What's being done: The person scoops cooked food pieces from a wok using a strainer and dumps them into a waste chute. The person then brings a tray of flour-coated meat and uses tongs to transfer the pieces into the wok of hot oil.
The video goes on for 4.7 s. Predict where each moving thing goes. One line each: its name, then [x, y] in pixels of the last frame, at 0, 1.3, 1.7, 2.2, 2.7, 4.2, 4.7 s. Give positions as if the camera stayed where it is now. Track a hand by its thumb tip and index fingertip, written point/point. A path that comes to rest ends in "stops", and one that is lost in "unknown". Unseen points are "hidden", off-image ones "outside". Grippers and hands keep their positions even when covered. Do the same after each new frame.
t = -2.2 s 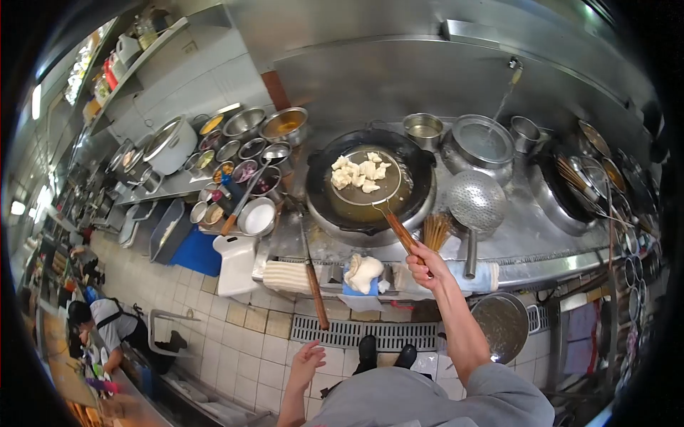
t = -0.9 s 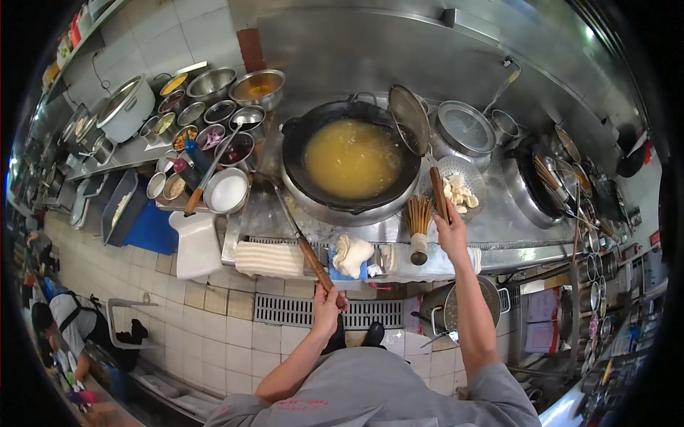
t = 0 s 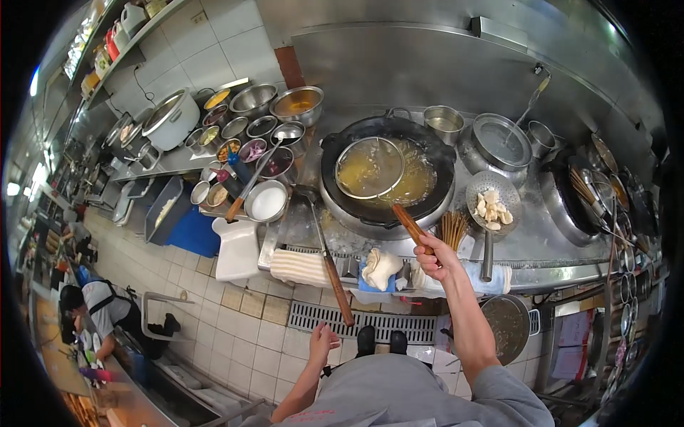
wire mesh strainer with wooden handle: [381, 187] [452, 153] [410, 174] [386, 194] [524, 161] [486, 232] [486, 232]
left hand: [327, 326]/[324, 323] [320, 366]/[315, 362] [323, 393]/[320, 393] [333, 400]/[330, 402] [329, 392]/[328, 393] outside outside
right hand: [422, 237]/[418, 231] [478, 231]/[484, 211] [447, 230]/[443, 218] [448, 249]/[442, 242] [520, 238]/[531, 221] [409, 310]/[410, 299] [405, 319]/[406, 302]

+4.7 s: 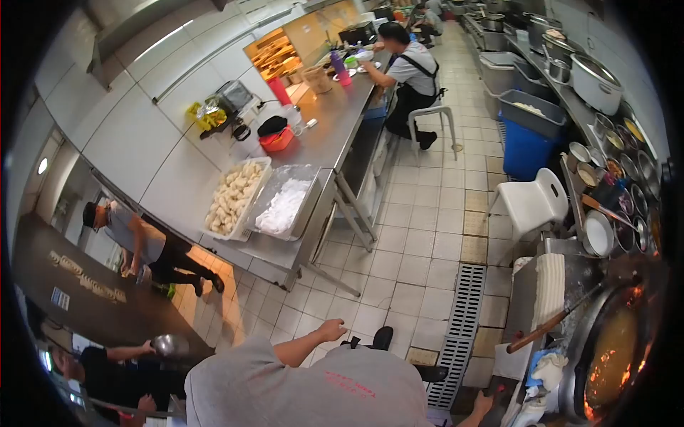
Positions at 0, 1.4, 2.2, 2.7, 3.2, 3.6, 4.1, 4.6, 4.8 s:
rectangular metal tray of flour-coated meat: [284, 203] [301, 207] [532, 258] [542, 262] [547, 266] [547, 263] stops
metal tongs: hidden hidden outside outside hidden hidden [549, 271] [565, 272] [585, 287]
flour-coated meat piece: hidden hidden hidden hidden hidden hidden hidden [556, 235] [582, 247]
left hand: [346, 331]/[343, 324] [276, 233]/[279, 230] [494, 261]/[493, 256] [510, 268]/[508, 267] [514, 269]/[509, 271] [516, 265]/[512, 273] stops
right hand: [480, 393]/[496, 392] outside outside outside unknown

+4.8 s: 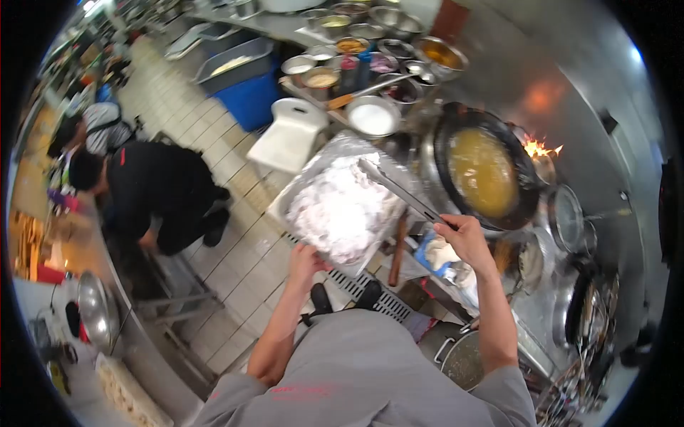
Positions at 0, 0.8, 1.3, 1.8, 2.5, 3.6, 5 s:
rectangular metal tray of flour-coated meat: [342, 203] [338, 206] [329, 214] [339, 206] [342, 204] stops
metal tongs: [404, 193] [469, 198] [348, 220] [488, 170] [503, 181] [503, 197] [493, 185]
flour-coated meat piece: [367, 164] [471, 155] hidden hidden hidden hidden hidden
flour-coated meat piece: hidden hidden [306, 208] [458, 127] hidden hidden hidden
right hand: [439, 227]/[442, 219] [482, 221]/[489, 206] [384, 236]/[386, 217] [503, 206]/[507, 205] [517, 210]/[523, 204] [513, 224]/[522, 223] [508, 207]/[514, 210]

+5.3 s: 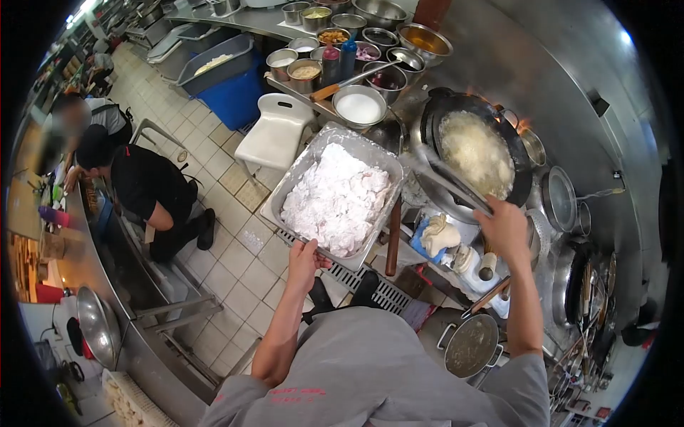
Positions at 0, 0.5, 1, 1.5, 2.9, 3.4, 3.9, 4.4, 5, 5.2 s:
metal tongs: [454, 184] [397, 190] [481, 158] [449, 187] [520, 149] [357, 183] [496, 162] [471, 180] [349, 214] [396, 193]
flour-coated meat piece: hidden [361, 163] [468, 140] hidden hidden hidden hidden hidden hidden hidden
right hand: [479, 210]/[488, 206] [421, 211]/[430, 208] [497, 173]/[504, 175] [477, 204]/[480, 197] [531, 173]/[536, 174] [393, 200]/[400, 195] [505, 192]/[513, 191] [494, 207]/[501, 196] [384, 239]/[391, 230] [427, 225]/[435, 214]

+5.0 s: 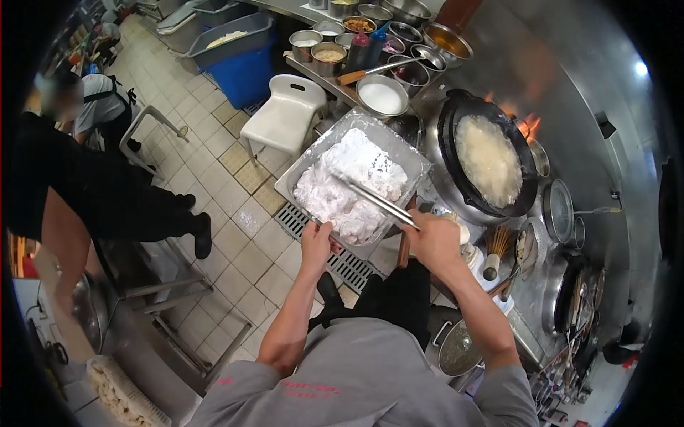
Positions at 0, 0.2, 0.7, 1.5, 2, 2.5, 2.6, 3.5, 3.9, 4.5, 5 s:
rectangular metal tray of flour-coated meat: [353, 183] [355, 181] [355, 180] [355, 181] [356, 181] [363, 181] [363, 182] [368, 182] [363, 183] stops
metal tongs: [376, 200] [426, 183] [499, 157] [404, 213] [401, 217] [416, 201] [422, 194] [522, 147] [536, 147] [387, 221] [444, 190]
flour-coated meat piece: hidden hidden hidden hidden hidden [382, 175] [390, 167] [508, 131] hidden hidden hidden
right hand: [410, 228]/[417, 219] [454, 217]/[462, 208] [510, 183]/[514, 185] [442, 224]/[450, 215] [429, 243]/[432, 238] [445, 232]/[442, 229] [450, 224]/[447, 222] [534, 166]/[537, 166] [548, 175]/[551, 175] [418, 243]/[425, 235] [477, 228]/[479, 215]

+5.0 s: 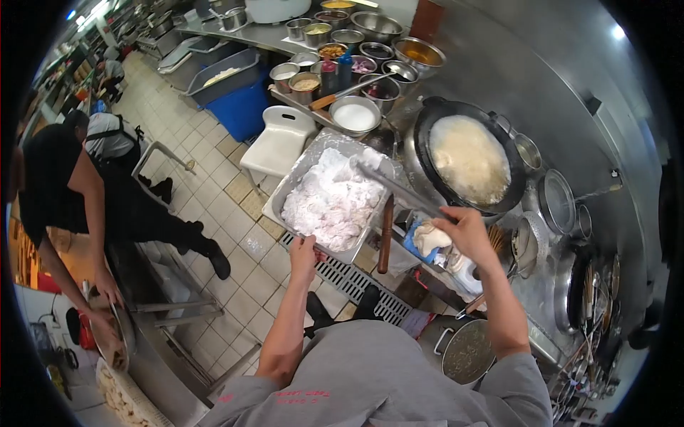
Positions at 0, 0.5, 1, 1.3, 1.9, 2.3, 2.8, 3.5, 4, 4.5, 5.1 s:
metal tongs: [401, 191] [511, 193] [400, 220] [362, 224] [478, 177] [483, 181] [352, 206] [469, 162] [411, 191] [350, 215] [495, 158]
flour-coated meat piece: [367, 161] [500, 179] hidden hidden hidden hidden hidden hidden hidden hidden hidden
flour-coated meat piece: hidden hidden hidden [330, 211] [454, 144] hidden hidden hidden hidden hidden hidden
flour-coated meat piece: hidden hidden hidden hidden hidden hidden hidden hidden hidden [316, 198] [475, 124]
right hand: [438, 223]/[442, 210] [525, 205]/[532, 204] [435, 237]/[440, 220] [393, 243]/[401, 233] [497, 207]/[504, 205] [503, 212]/[511, 203] [380, 227]/[387, 218] [485, 186]/[492, 189] [439, 214]/[447, 199] [382, 236]/[387, 222] [510, 189]/[515, 187]

